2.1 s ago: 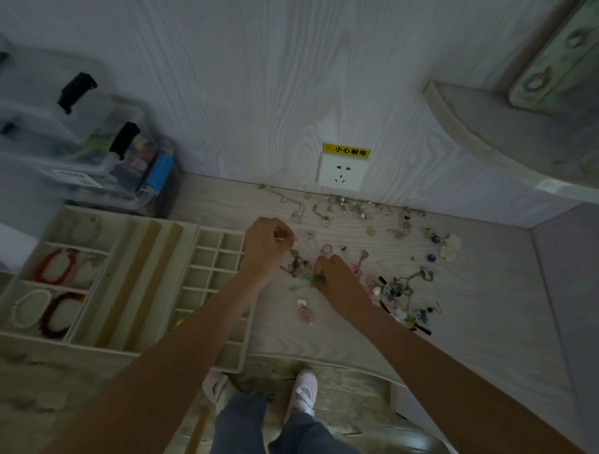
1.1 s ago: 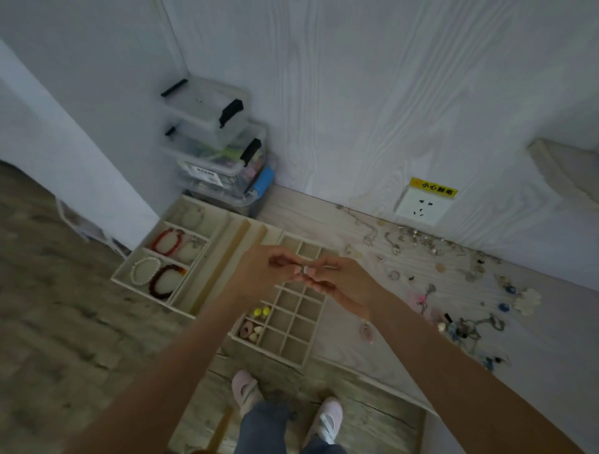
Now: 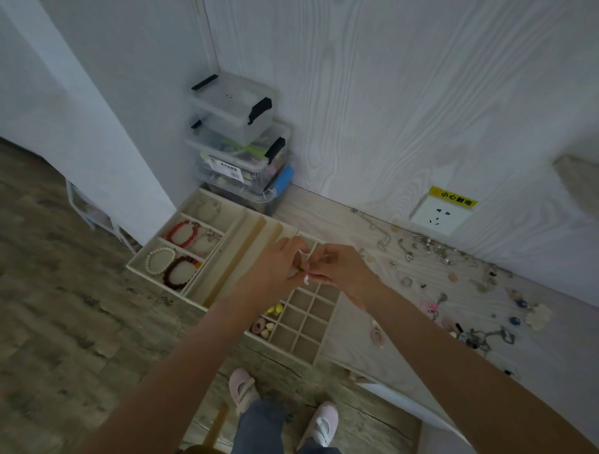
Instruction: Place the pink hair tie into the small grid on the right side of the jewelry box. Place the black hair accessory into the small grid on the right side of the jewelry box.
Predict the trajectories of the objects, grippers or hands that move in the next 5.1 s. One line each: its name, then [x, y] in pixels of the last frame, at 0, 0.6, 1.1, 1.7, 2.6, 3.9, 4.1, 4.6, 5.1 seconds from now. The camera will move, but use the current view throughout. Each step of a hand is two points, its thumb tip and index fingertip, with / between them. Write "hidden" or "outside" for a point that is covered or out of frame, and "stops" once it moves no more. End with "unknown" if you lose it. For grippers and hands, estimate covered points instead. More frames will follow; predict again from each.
small pale pink accessory: [306, 278] [292, 284] [287, 310] [283, 339] hidden hidden hidden [284, 341] [284, 341]
black and white dangling accessory: [486, 379] [486, 379] [486, 379] [486, 379] [486, 379] [486, 379] [486, 379] [477, 368] [468, 357]
left hand: [306, 272]/[306, 252] [295, 284]/[291, 262] [286, 310]/[287, 307] [283, 334]/[283, 329] [269, 332]/[289, 326] [369, 304]/[378, 289] [387, 316]/[399, 292] [415, 324]/[423, 302] [414, 323]/[423, 306]
right hand: [302, 267]/[307, 264] [298, 281]/[298, 280] [296, 315]/[292, 309] [282, 338]/[288, 336] [292, 332]/[286, 337] [412, 325]/[410, 295] [437, 342]/[441, 309] [469, 351]/[477, 335] [483, 348]/[473, 347]

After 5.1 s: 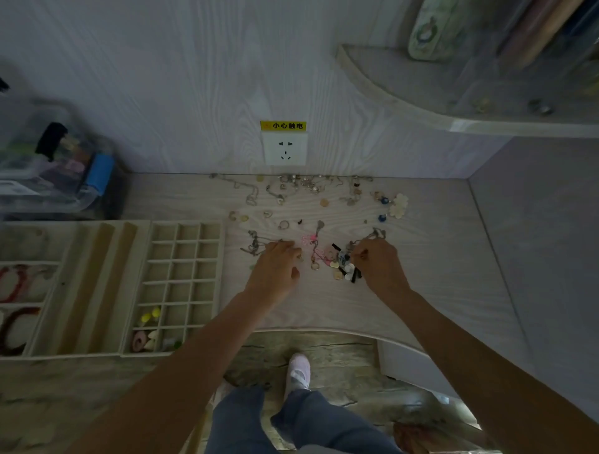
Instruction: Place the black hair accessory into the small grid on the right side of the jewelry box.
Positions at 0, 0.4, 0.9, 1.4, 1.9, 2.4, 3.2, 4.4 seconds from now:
black and white dangling accessory: [354, 268] [302, 232] [256, 238] [234, 246] [236, 249] [248, 241] [256, 225] [213, 258]
left hand: [295, 262]/[301, 242] [304, 231]/[311, 220] [251, 233]/[263, 226] [234, 236]/[243, 233] [228, 242]/[230, 249] [231, 248]/[244, 245] [234, 229]/[239, 224] [180, 259]/[178, 266]
right hand: [358, 255]/[352, 258] [309, 221]/[302, 218] [267, 218]/[257, 219] [255, 223]/[246, 226] [236, 244]/[228, 249] [256, 234]/[248, 240] [263, 223]/[257, 228] [228, 258]/[222, 264]

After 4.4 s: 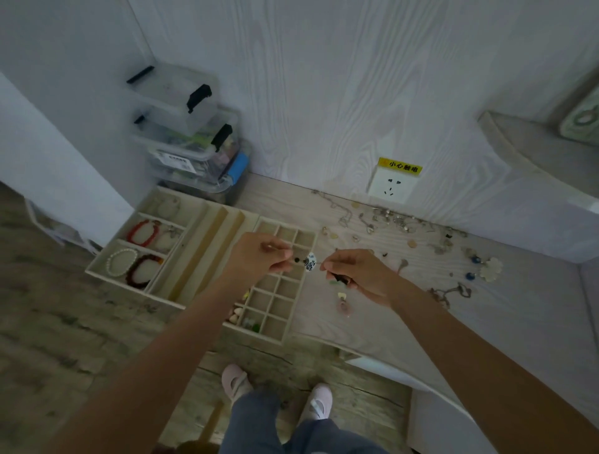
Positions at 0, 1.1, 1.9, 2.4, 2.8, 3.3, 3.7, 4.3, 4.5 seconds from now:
black and white dangling accessory: [311, 262] [234, 269] [241, 279] [243, 273] stops
left hand: [288, 254]/[286, 259] [215, 258]/[214, 257] [231, 269]/[231, 269] [240, 261]/[239, 263] [242, 263]/[245, 265] [239, 262]/[243, 264] [240, 261]/[244, 263] [241, 261]/[246, 264] [241, 261]/[244, 268]
right hand: [325, 266]/[321, 270] [257, 265]/[253, 270] [261, 265]/[262, 275] [261, 264]/[262, 270] [258, 266]/[257, 268] [253, 265]/[254, 269] [259, 272]/[256, 280] [258, 274]/[255, 273] [257, 275]/[259, 276]

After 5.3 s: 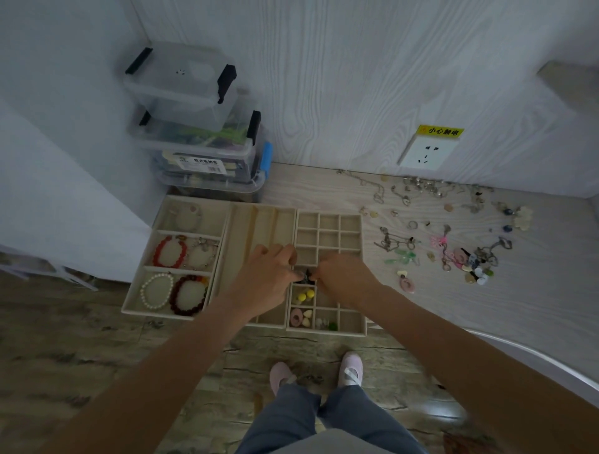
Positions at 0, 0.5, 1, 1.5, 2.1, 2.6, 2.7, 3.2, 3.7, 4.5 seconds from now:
thin metal pin: hidden hidden [311, 265] [318, 275] [328, 288] [323, 297] hidden hidden hidden [324, 297]
left hand: [285, 275]/[310, 267] [287, 272]/[304, 262] [303, 263]/[312, 254] [339, 282]/[341, 266] [321, 291]/[322, 286] [295, 302]/[303, 274] [294, 304]/[300, 273] [293, 301]/[298, 273] stops
right hand: [319, 273]/[313, 272] [319, 273]/[305, 267] [320, 283]/[314, 267] [325, 276]/[335, 278] [330, 289]/[330, 290] [334, 302]/[326, 301] [327, 298]/[321, 294] [324, 282]/[310, 284] [325, 291]/[323, 293] [325, 292]/[324, 286]

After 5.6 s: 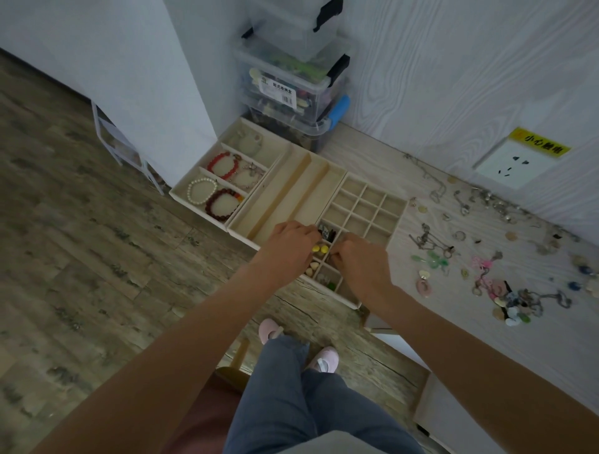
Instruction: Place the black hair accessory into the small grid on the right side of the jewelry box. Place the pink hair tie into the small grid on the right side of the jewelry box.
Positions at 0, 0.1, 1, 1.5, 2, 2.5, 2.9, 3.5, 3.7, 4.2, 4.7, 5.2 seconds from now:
pink ring accessory with cream charm: [423, 285] [423, 285] [434, 281] [439, 280] [465, 250] [471, 227] [437, 200] [396, 201] [382, 189] [353, 194] [335, 201] [336, 210]
pink ring accessory with cream charm: [498, 290] [498, 290] [498, 290] [498, 290] [499, 281] [500, 271] [485, 246] [398, 198] [386, 196] [363, 207] [344, 212] [340, 218]
left hand: [311, 247]/[324, 231] [311, 248]/[323, 231] [352, 239]/[361, 224] [430, 270]/[420, 274] [445, 252]/[454, 257] [448, 238]/[450, 234] [420, 202]/[425, 215] [397, 206]/[393, 209] [378, 195]/[372, 191] [352, 200]/[346, 196] [333, 199]/[332, 198] [337, 203]/[338, 205]
right hand: [338, 250]/[332, 253] [336, 248]/[332, 251] [396, 249]/[387, 248] [423, 284]/[424, 276] [477, 288]/[484, 268] [496, 272]/[499, 273] [483, 235]/[491, 243] [391, 196]/[399, 200] [380, 184]/[385, 203] [363, 197]/[354, 202] [343, 210]/[344, 211] [346, 216]/[342, 219]

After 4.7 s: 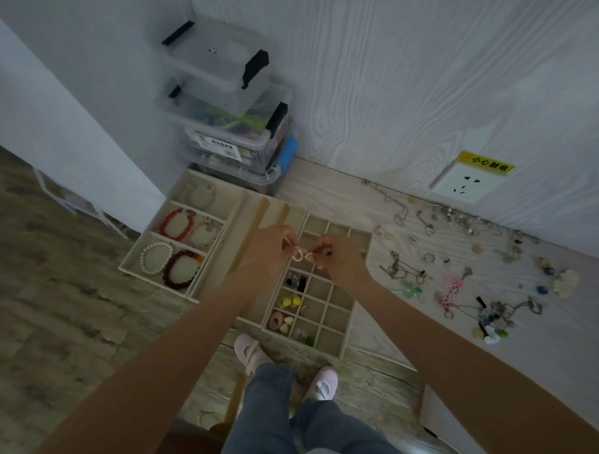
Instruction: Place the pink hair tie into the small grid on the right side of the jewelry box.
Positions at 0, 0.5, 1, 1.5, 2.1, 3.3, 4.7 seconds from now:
pink ring accessory with cream charm: [298, 254] [301, 260] [302, 259] [302, 260] [300, 261] [304, 265] [304, 265]
right hand: [309, 255]/[311, 254] [314, 259]/[310, 262] [311, 261]/[306, 262] [314, 261]/[310, 262] [314, 251]/[312, 251] [314, 249]/[305, 237] [311, 255]/[310, 245]

